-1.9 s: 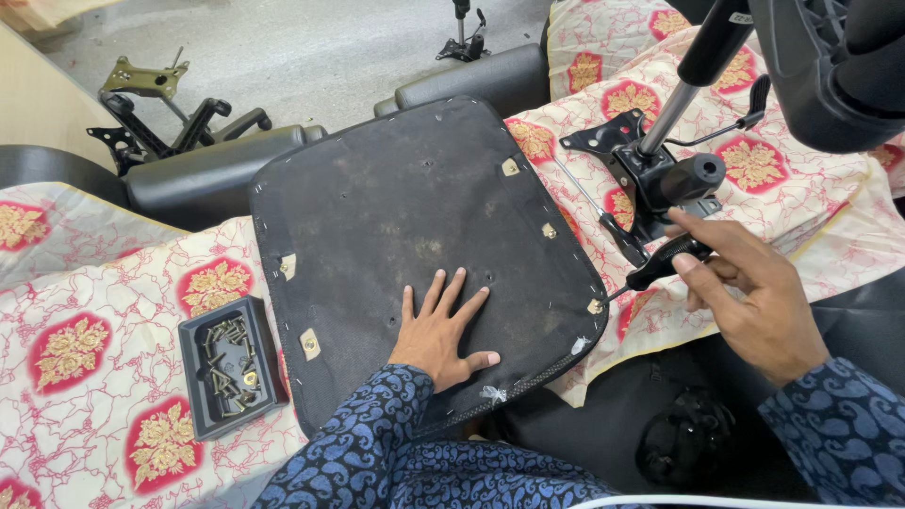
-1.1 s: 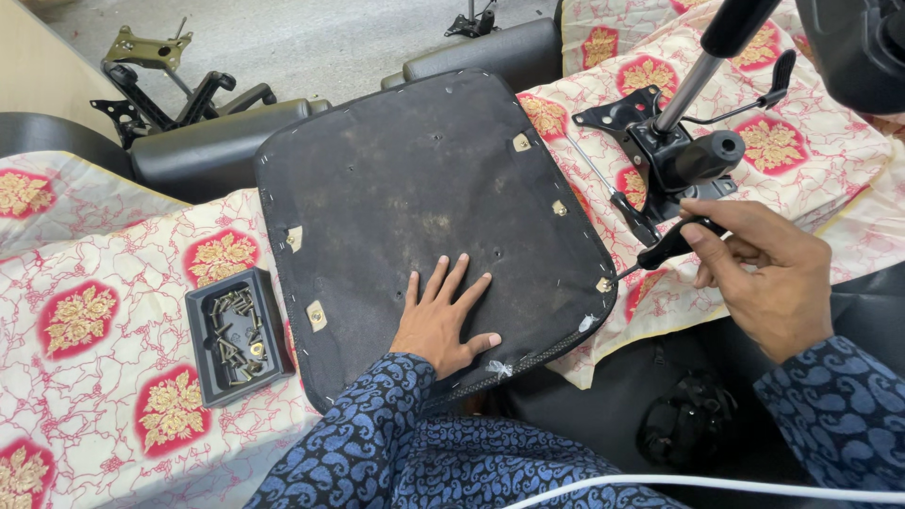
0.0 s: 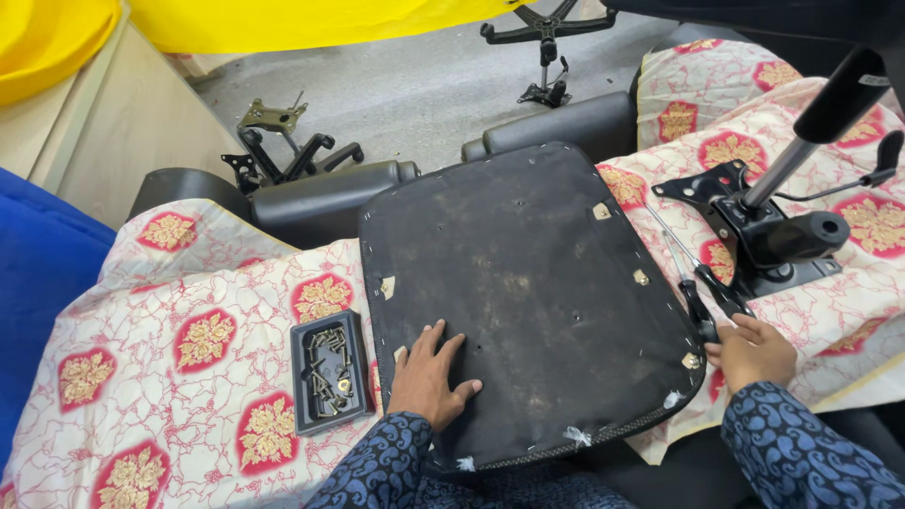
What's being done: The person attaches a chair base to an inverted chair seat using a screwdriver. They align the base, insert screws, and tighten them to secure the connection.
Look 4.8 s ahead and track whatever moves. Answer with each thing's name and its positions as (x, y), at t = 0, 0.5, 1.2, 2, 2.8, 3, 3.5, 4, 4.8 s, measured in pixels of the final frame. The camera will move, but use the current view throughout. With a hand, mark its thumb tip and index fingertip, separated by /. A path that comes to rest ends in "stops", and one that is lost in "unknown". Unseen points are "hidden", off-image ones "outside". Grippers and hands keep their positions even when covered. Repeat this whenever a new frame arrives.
small metal screw: hidden hidden hidden hidden hidden (280, 392) (333, 332) (547, 283) (740, 258)
left hand: (478, 387)/(457, 335) (442, 395)/(439, 336) (417, 390)/(412, 336) (298, 407)/(271, 393) (299, 410)/(272, 395) (299, 400)/(275, 393) (326, 330)/(328, 332) (543, 273)/(541, 288) (719, 250)/(733, 219)
right hand: (722, 326)/(731, 318) (555, 294)/(554, 287) (454, 308)/(456, 311) (292, 369)/(281, 358) (296, 373)/(289, 367) (291, 371)/(287, 364) (328, 338)/(335, 322) (545, 289)/(540, 260) (744, 252)/(741, 247)

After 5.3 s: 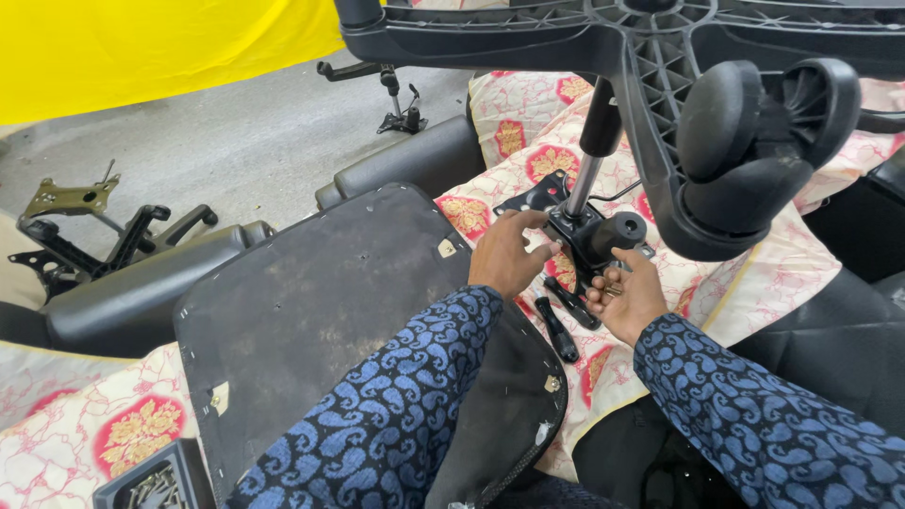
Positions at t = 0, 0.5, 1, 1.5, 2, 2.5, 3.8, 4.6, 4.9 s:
wheeled chair base with gas lift and mounting plate: (600, 136) (588, 141) (596, 133) (544, 55) (308, 146) (254, 229) (257, 261) (262, 264) (261, 271)
left hand: (556, 248)/(544, 219) (605, 161)/(570, 110) (607, 99)/(596, 101) (573, 43)/(529, 21) (341, 119)/(338, 121) (299, 218)/(284, 190) (375, 437)/(313, 382) (363, 451)/(314, 414) (358, 449)/(317, 414)
right hand: (616, 250)/(616, 275) (585, 259)/(620, 261) (576, 248)/(608, 235) (557, 218)/(599, 204) (366, 306)/(418, 280) (313, 375)/(375, 355) (428, 390)/(435, 349) (431, 381)/(431, 356) (430, 378)/(433, 354)

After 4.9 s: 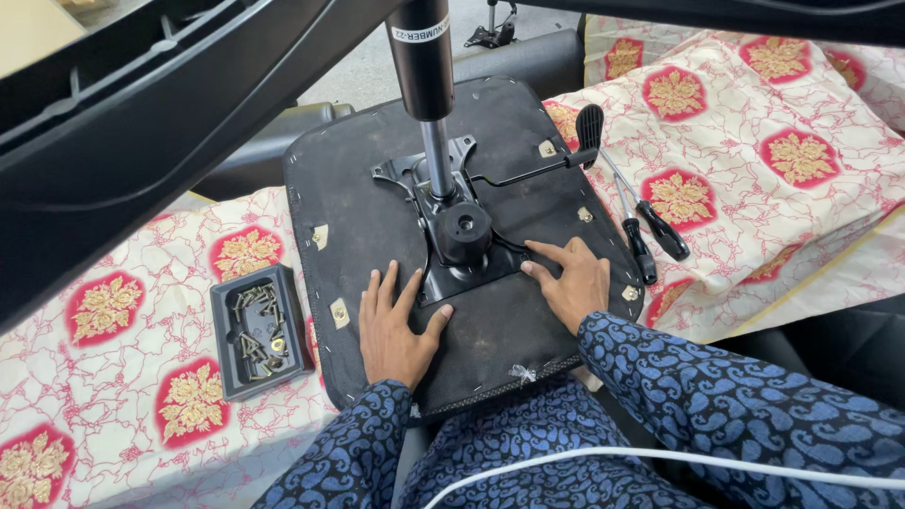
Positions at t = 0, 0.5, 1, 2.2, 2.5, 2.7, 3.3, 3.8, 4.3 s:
black-handled screwdriver: (636, 243) (636, 243) (636, 243) (636, 243) (638, 235) (639, 230) (680, 196) (581, 193) (576, 198)
left hand: (449, 310)/(415, 271) (432, 303)/(414, 276) (427, 301)/(410, 278) (430, 305)/(410, 281) (428, 307)/(402, 278) (454, 312)/(438, 298) (557, 273)/(534, 233) (535, 255)/(523, 247) (532, 252)/(523, 249)
right hand: (524, 265)/(529, 245) (528, 269)/(530, 247) (535, 271)/(545, 246) (519, 259)/(523, 248) (576, 221)/(589, 213) (635, 244)/(646, 230) (677, 193)/(704, 170) (590, 175)/(619, 125) (577, 183)/(602, 127)

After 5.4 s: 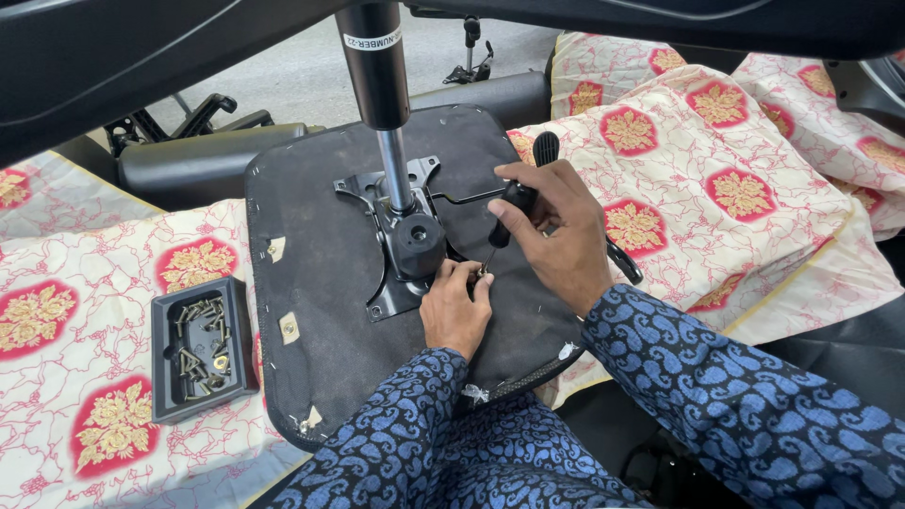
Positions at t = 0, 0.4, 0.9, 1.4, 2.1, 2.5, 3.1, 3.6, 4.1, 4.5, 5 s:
right hand: (496, 205)/(499, 168) (502, 203)/(500, 162) (495, 199)/(495, 159) (500, 200)/(495, 155) (492, 204)/(493, 174) (492, 201)/(493, 170) (491, 190)/(493, 161) (496, 197)/(501, 163) (501, 184)/(494, 155) (494, 188)/(495, 160) (502, 187)/(495, 156)

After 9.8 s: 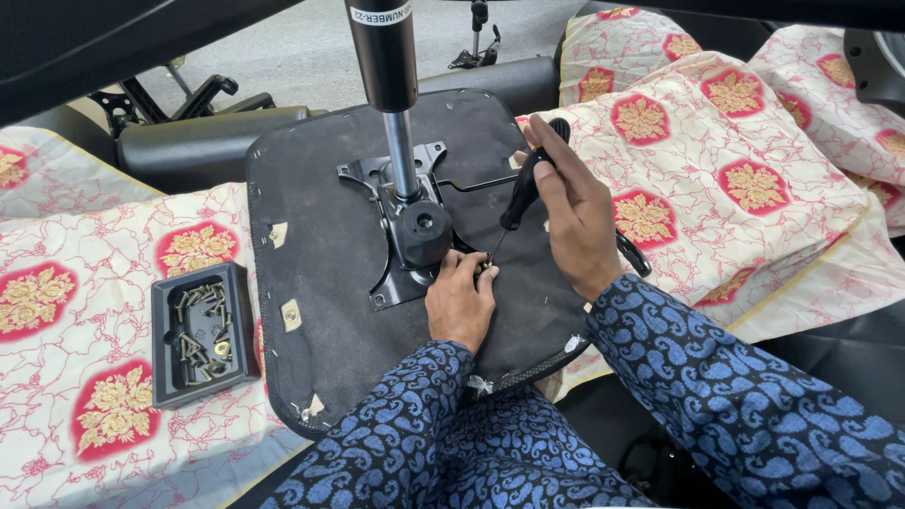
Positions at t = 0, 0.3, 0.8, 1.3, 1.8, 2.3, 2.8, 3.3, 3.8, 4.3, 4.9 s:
right hand: (532, 170)/(529, 131) (532, 169)/(527, 143) (524, 172)/(517, 134) (517, 165)/(510, 119) (515, 159)/(509, 124) (529, 166)/(521, 126) (534, 163)/(532, 125) (538, 167)/(526, 131) (547, 178)/(541, 120) (531, 164)/(515, 133) (547, 170)/(541, 127)

